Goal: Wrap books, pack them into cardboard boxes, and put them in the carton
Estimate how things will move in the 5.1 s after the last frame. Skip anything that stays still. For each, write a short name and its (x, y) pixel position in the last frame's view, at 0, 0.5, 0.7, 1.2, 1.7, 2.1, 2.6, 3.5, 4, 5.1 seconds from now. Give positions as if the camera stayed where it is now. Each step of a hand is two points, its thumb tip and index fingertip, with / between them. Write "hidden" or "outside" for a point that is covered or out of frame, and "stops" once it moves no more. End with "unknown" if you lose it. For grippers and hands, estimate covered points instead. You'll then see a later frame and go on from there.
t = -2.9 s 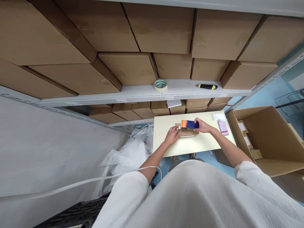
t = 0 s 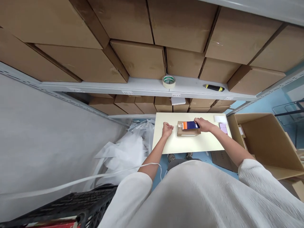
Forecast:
orange and blue tape dispenser: (190, 125) (190, 125) (190, 125) (190, 125) (203, 125) (213, 127) (205, 127) (213, 122) (198, 95) (191, 84)
right hand: (200, 129)/(196, 125) (199, 129)/(195, 124) (198, 129)/(194, 123) (197, 129)/(194, 125) (211, 128)/(208, 125) (221, 131)/(218, 128) (212, 130)/(208, 125) (216, 120)/(214, 123) (204, 100)/(201, 96) (223, 136)/(220, 134)

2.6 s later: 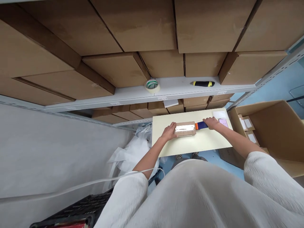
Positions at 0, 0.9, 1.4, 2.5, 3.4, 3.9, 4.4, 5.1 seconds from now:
orange and blue tape dispenser: (202, 125) (208, 120) (183, 95) (176, 84) stops
left hand: (177, 137)/(177, 124) (177, 137)/(177, 124) (177, 137)/(177, 123) (184, 138)/(184, 125) (212, 126)/(213, 122) (212, 127)/(212, 123) (212, 127)/(212, 123) (215, 115)/(213, 112)
right hand: (209, 128)/(205, 124) (210, 119)/(210, 121) (189, 100)/(187, 95) (221, 134)/(218, 132) (222, 114)/(220, 114) (213, 115)/(216, 114) (215, 115)/(216, 114) (220, 112)/(219, 112)

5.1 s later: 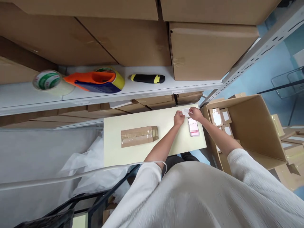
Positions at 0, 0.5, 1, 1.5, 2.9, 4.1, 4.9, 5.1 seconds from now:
white adhesive label: (186, 113) (188, 113) (184, 114) (178, 115) (140, 130) (136, 140) stops
left hand: (185, 116)/(183, 113) (184, 117)/(183, 113) (178, 117)/(176, 114) (173, 119)/(169, 115) (129, 131)/(125, 125) (127, 142)/(126, 138) (129, 146)/(136, 137) (134, 149)/(135, 137)
right hand: (190, 113)/(189, 113) (193, 112)/(192, 112) (201, 110)/(200, 110) (204, 111)/(204, 110) (149, 130)/(151, 129) (147, 136)/(146, 133) (142, 141)/(141, 135) (140, 149)/(140, 136)

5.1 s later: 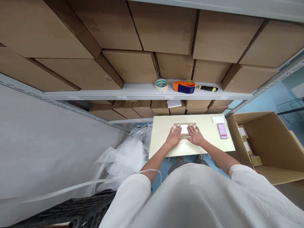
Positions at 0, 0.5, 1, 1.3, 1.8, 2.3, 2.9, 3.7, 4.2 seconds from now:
small taped cardboard box: (185, 130) (186, 130) (203, 131) (231, 135) (274, 145) (263, 153) (257, 156) (250, 162) (251, 163)
white adhesive label: (184, 129) (187, 129) (205, 131) (235, 135) (280, 146) (266, 153) (259, 155) (251, 162) (251, 162)
left hand: (182, 137)/(183, 127) (180, 137)/(184, 123) (195, 134)/(203, 125) (222, 137)/(232, 128) (259, 145)/(270, 139) (254, 146)/(257, 143) (254, 159)/(252, 153) (242, 159)/(242, 157) (252, 155)/(251, 154)
right hand: (187, 137)/(187, 128) (191, 136)/(193, 125) (206, 140)/(209, 124) (233, 145)/(238, 130) (274, 156)/(284, 147) (262, 162)/(270, 157) (253, 157)/(258, 162) (246, 163)/(244, 164) unknown

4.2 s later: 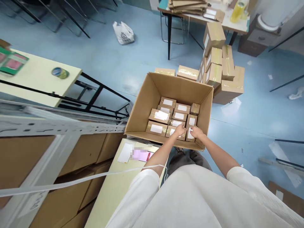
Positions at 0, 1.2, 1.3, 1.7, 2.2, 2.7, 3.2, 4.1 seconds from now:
left hand: (185, 129)/(185, 124) (146, 182)/(142, 173) (139, 199)/(134, 190) outside outside outside outside outside

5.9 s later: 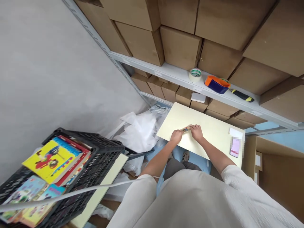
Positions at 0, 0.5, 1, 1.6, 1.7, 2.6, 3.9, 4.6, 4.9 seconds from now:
small pink book: (185, 130) (190, 127) (188, 126) (184, 122) (182, 123) (186, 125) (176, 112) (175, 110) (175, 110)
left hand: (182, 133)/(185, 132) (184, 131)/(188, 129) (182, 136)/(187, 130) (183, 127)/(184, 122) (179, 125)/(181, 121) (184, 129)/(185, 127) (170, 124)/(176, 117) (174, 122)/(180, 115) (185, 123)/(191, 116)
right hand: (193, 130)/(190, 130) (194, 134)/(192, 131) (189, 130)/(192, 126) (188, 124)/(186, 124) (186, 125)/(185, 125) (187, 126)/(189, 125) (175, 127)/(176, 119) (182, 120)/(182, 115) (213, 117)/(212, 115)

